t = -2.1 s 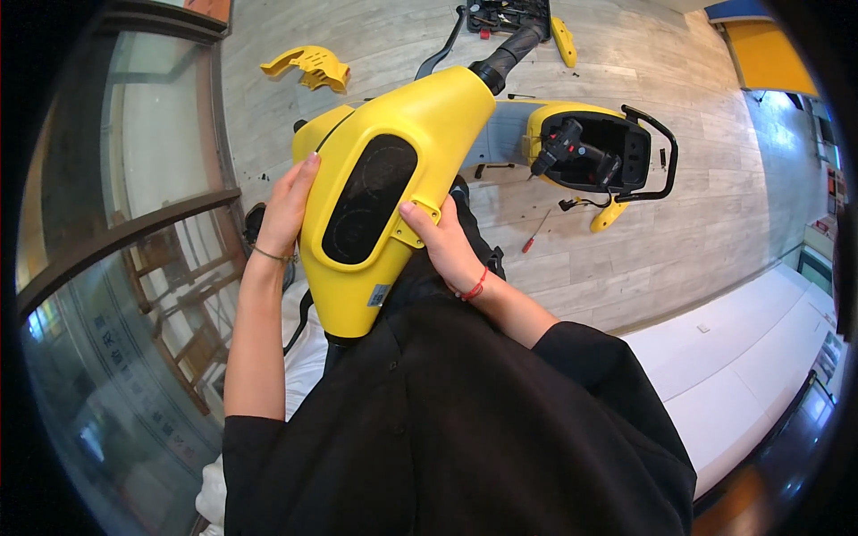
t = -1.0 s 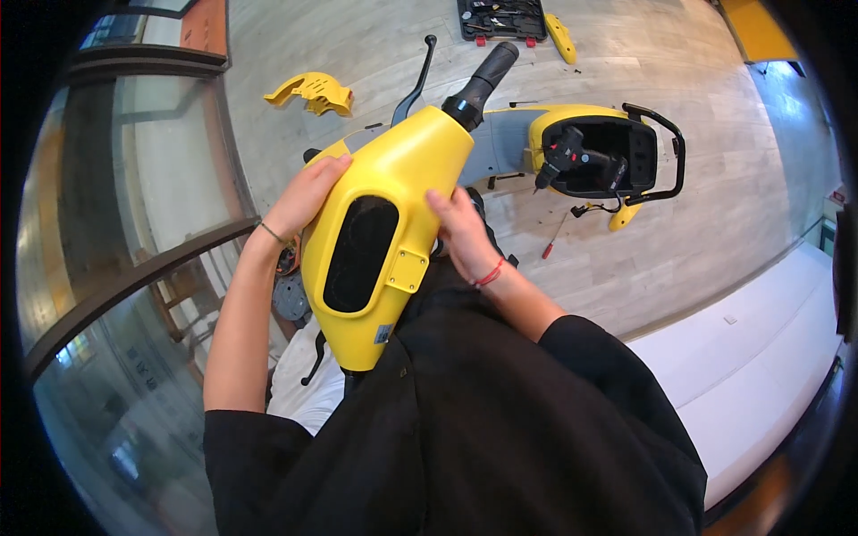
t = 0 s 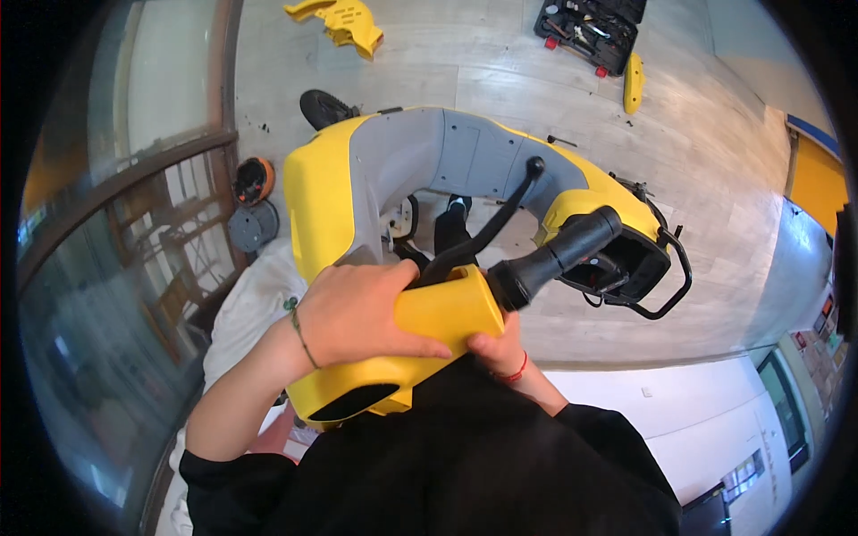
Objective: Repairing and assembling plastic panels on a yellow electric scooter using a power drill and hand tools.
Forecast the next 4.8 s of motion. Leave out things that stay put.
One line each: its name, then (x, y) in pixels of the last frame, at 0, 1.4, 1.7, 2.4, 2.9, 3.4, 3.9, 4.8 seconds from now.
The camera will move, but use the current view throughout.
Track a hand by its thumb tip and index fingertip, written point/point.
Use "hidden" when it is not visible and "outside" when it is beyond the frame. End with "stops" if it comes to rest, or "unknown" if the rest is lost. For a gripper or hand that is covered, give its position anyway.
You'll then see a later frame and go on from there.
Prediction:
yellow scooter handlebar cover with black display: (391, 346) (393, 360) (403, 355) (433, 323) (342, 375) (331, 388) (332, 382) (363, 348)
left hand: (441, 350)/(396, 295) (307, 393)/(312, 358) (341, 430)/(304, 411) (387, 419)/(377, 361) (333, 366)/(335, 349) (317, 386)/(334, 354) (325, 401)/(335, 358) (339, 393)/(342, 343)
right hand: (468, 341)/(464, 272) (552, 311)/(529, 268) (588, 295)/(558, 255) (561, 336)/(564, 307) (371, 398)/(382, 375) (348, 396)/(376, 382) (353, 388)/(378, 375) (372, 373)/(368, 346)

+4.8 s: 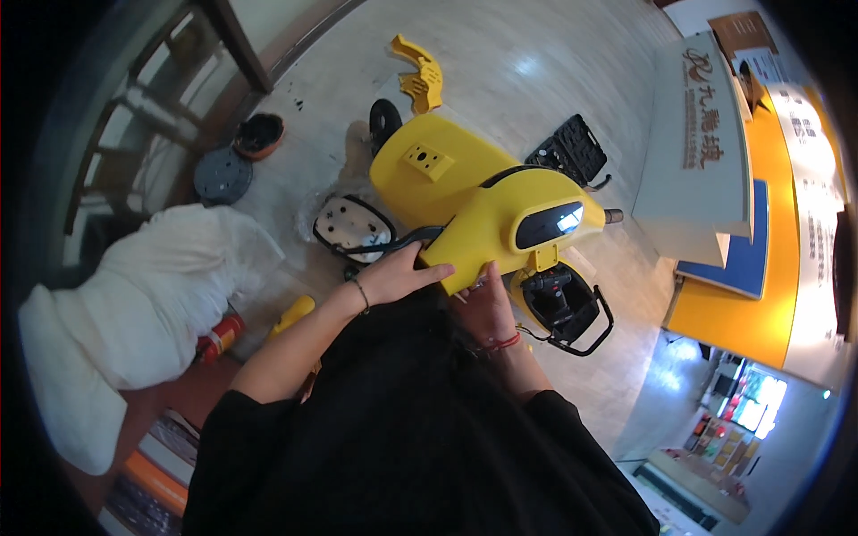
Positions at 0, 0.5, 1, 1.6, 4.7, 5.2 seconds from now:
yellow scooter handlebar cover with black display: (516, 225) (505, 216) (511, 210) (502, 196) (511, 224) (514, 223)
left hand: (451, 272)/(430, 250) (423, 270)/(413, 247) (451, 225)/(459, 166) (450, 226)/(427, 148) (354, 321)/(351, 319) (337, 304)/(336, 305)
right hand: (490, 263)/(466, 254) (490, 253)/(472, 240) (552, 216)/(535, 203) (565, 204)/(541, 194) (488, 261)/(469, 246) (478, 271)/(452, 249)

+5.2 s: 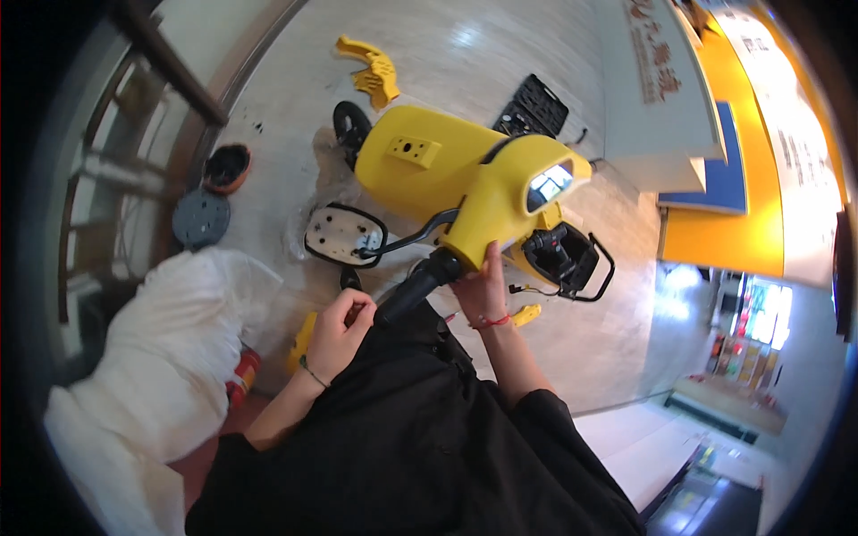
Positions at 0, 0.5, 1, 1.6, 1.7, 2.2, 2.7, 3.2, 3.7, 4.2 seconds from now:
yellow scooter handlebar cover with black display: (516, 192) (504, 177) (496, 152) (507, 149) (509, 159) (505, 166) (507, 180) (499, 189) (524, 185) (546, 181)
left hand: (372, 308)/(371, 310) (410, 245)/(413, 220) (460, 215)/(432, 166) (465, 200)/(429, 159) (471, 204)/(440, 163) (467, 211)/(454, 173) (460, 208)/(447, 183) (451, 180)/(440, 161) (558, 171)/(531, 154) (563, 171)/(540, 156)
right hand: (494, 243)/(463, 229) (453, 237)/(432, 226) (451, 241)/(426, 223) (446, 268)/(414, 229) (456, 254)/(421, 229) (450, 231)/(432, 215) (464, 233)/(444, 223) (563, 210)/(538, 205) (556, 179)/(542, 168) (555, 179)/(535, 173)

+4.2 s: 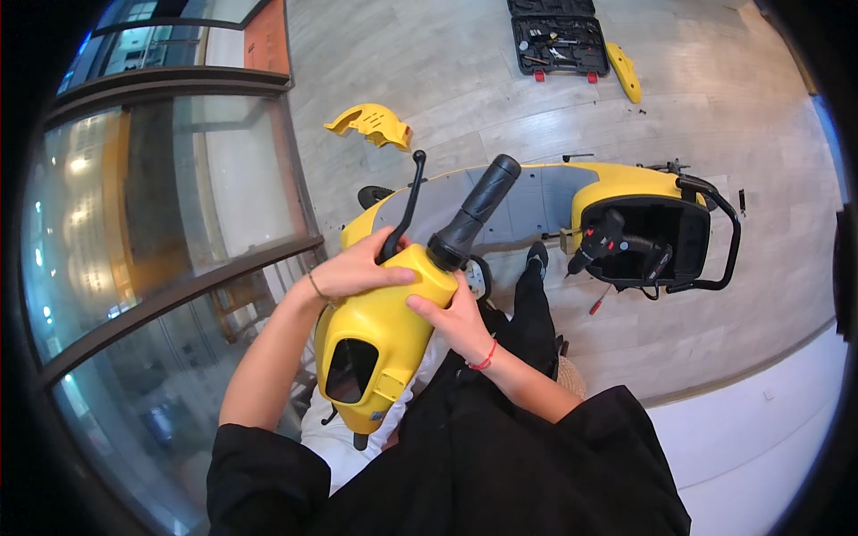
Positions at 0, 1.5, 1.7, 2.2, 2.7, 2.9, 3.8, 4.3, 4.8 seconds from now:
yellow scooter handlebar cover with black display: (378, 335) (386, 343) (352, 374) (348, 387) (362, 377) (363, 382) (364, 377) (359, 381) (374, 367)
left hand: (415, 278)/(408, 250) (355, 393)/(353, 380) (372, 426)/(361, 423) (378, 424)/(358, 403) (390, 418)/(378, 386) (388, 419)/(377, 388) (393, 423)/(376, 390) (387, 428)/(377, 398) (397, 420)/(377, 394)
right hand: (411, 300)/(428, 265) (462, 282)/(473, 264) (344, 331)/(333, 304) (372, 414)/(367, 368) (382, 409)/(371, 364) (351, 374)/(341, 343) (351, 364)/(370, 338) (359, 391)/(370, 361) (347, 331)/(359, 304)

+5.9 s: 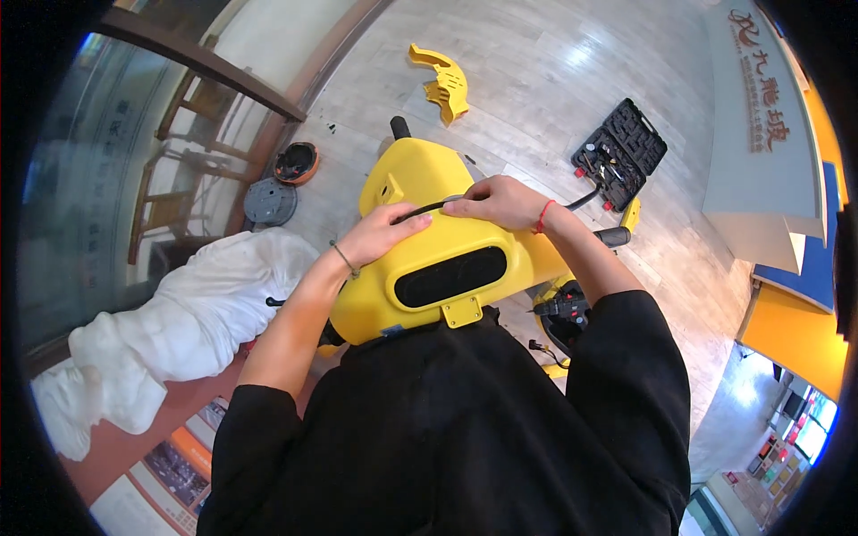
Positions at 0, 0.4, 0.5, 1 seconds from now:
yellow scooter handlebar cover with black display: (445, 268) (449, 268) (445, 267) (452, 252)
left hand: (427, 219)/(430, 223) (431, 242)/(419, 234) (432, 245)/(412, 239) (434, 260)/(413, 242)
right hand: (450, 210)/(469, 210) (454, 227)/(459, 233) (455, 233)/(458, 235) (498, 245)/(499, 233)

